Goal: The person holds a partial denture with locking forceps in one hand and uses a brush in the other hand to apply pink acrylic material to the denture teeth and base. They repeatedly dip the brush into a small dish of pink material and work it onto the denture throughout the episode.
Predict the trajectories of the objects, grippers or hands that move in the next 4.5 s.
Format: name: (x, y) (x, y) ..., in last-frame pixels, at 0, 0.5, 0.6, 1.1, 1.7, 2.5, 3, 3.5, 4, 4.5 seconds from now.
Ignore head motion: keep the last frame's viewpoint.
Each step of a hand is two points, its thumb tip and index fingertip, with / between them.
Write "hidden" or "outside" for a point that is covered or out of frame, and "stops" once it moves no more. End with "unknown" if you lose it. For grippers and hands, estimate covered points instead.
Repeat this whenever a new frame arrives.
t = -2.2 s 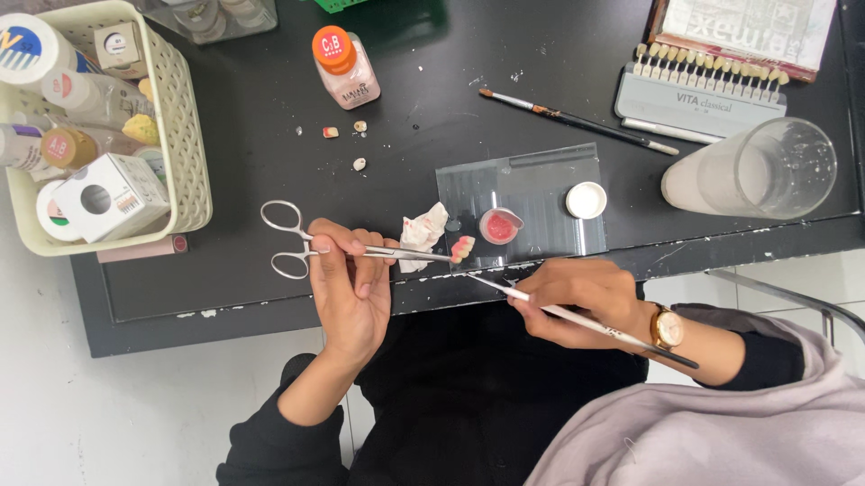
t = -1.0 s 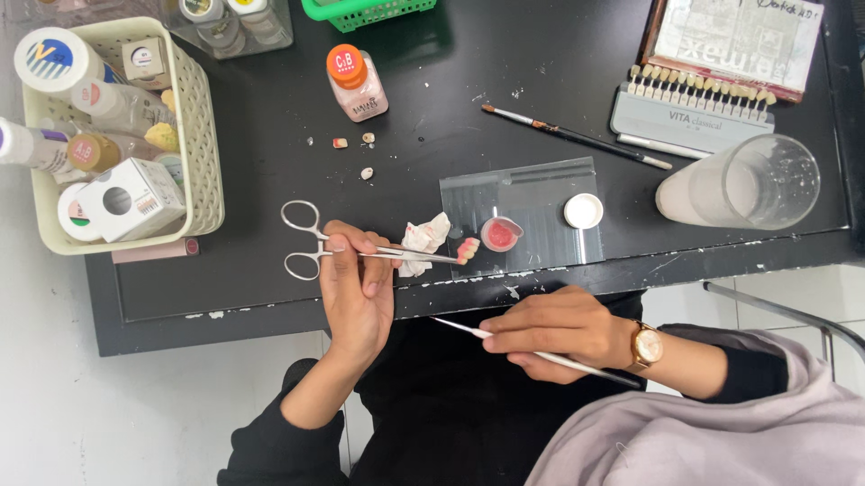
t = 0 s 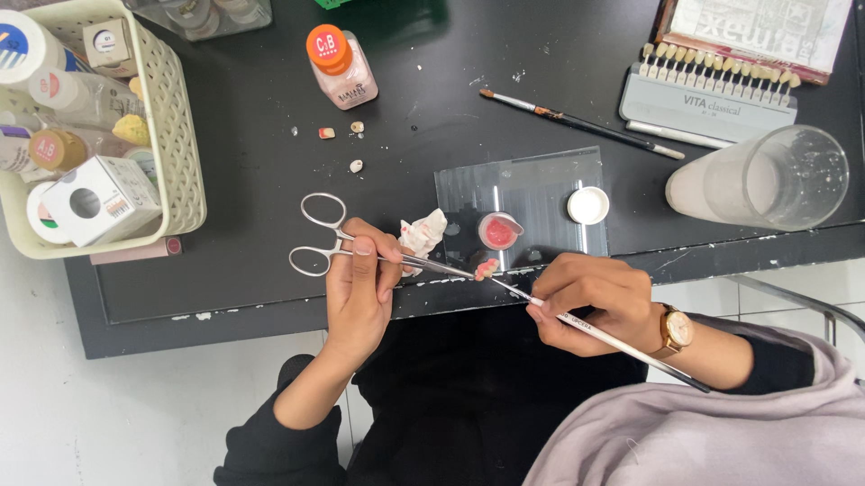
white-handled brush: (600, 335) (601, 335) (601, 333) (605, 332) (607, 333) (611, 333) stops
right hand: (530, 306)/(549, 305) (530, 305)/(550, 303) (531, 306)/(550, 304) (533, 302)/(554, 301) (535, 300)/(556, 298) (539, 299)/(560, 300) (547, 293)/(567, 301) (540, 297)/(561, 292) stops

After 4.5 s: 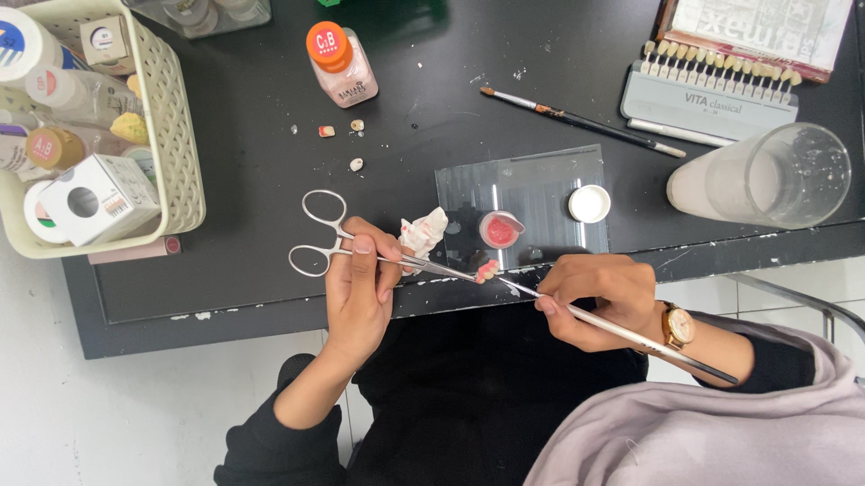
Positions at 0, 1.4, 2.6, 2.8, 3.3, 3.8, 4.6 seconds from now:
white-handled brush: (616, 329) (509, 304) (534, 311) (581, 325) (617, 304) stops
left hand: (360, 237)/(391, 256) (337, 227)/(372, 247) (338, 227)/(373, 248) (340, 228)/(373, 250) stops
right hand: (541, 295)/(562, 296) (497, 305)/(475, 288) (510, 313)/(503, 299) (548, 316)/(528, 314) (550, 286)/(578, 282) (545, 286)/(571, 284) (544, 287)/(571, 285)

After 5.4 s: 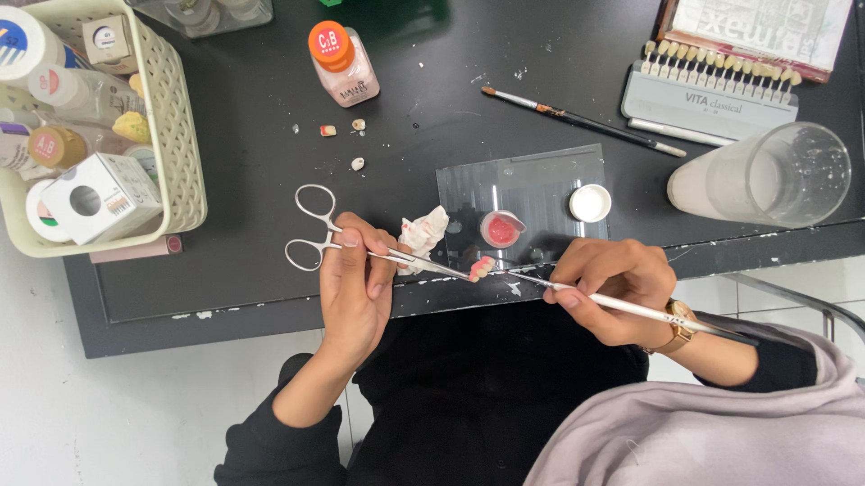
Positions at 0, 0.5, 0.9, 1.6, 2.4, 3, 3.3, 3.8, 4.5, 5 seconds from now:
pink partial denture: (481, 269) (468, 249) (473, 251) (475, 253) stops
white-handled brush: (627, 306) (584, 324) (522, 298) (532, 298) (616, 297) (612, 292) (614, 294) (619, 295) (627, 290) (627, 290)
left hand: (347, 232)/(377, 256) (328, 231)/(362, 251) (331, 229)/(366, 249) (334, 230)/(368, 250) (342, 235)/(372, 254) stops
right hand: (558, 289)/(583, 287) (541, 310)/(544, 304) (508, 308)/(498, 287) (505, 311)/(502, 287) (560, 277)/(587, 279) (556, 273)/(582, 275) (558, 273)/(583, 275) (563, 271)/(588, 276) (569, 268)/(594, 266) (567, 267)/(592, 265)

